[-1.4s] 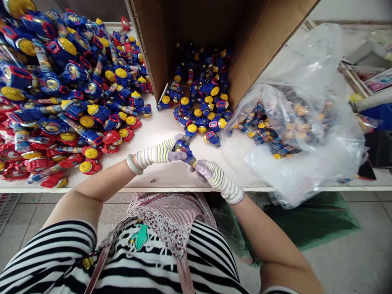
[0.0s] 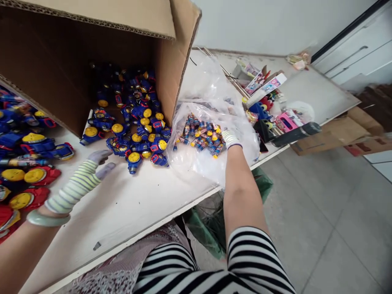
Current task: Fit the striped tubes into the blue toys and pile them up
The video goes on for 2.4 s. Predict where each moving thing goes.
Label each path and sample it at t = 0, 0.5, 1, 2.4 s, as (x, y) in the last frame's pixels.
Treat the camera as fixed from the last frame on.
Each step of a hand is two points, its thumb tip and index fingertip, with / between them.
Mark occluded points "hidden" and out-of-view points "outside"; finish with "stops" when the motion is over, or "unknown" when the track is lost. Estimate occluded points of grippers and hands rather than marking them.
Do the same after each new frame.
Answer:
blue toy with yellow cap: (134, 162) (134, 162) (135, 165) (69, 204)
striped tube with yellow end: hidden (197, 136) (182, 151) (104, 210)
left hand: (113, 164)/(110, 151) (127, 164)/(122, 149) (138, 172)/(137, 161) (74, 212)/(78, 188)

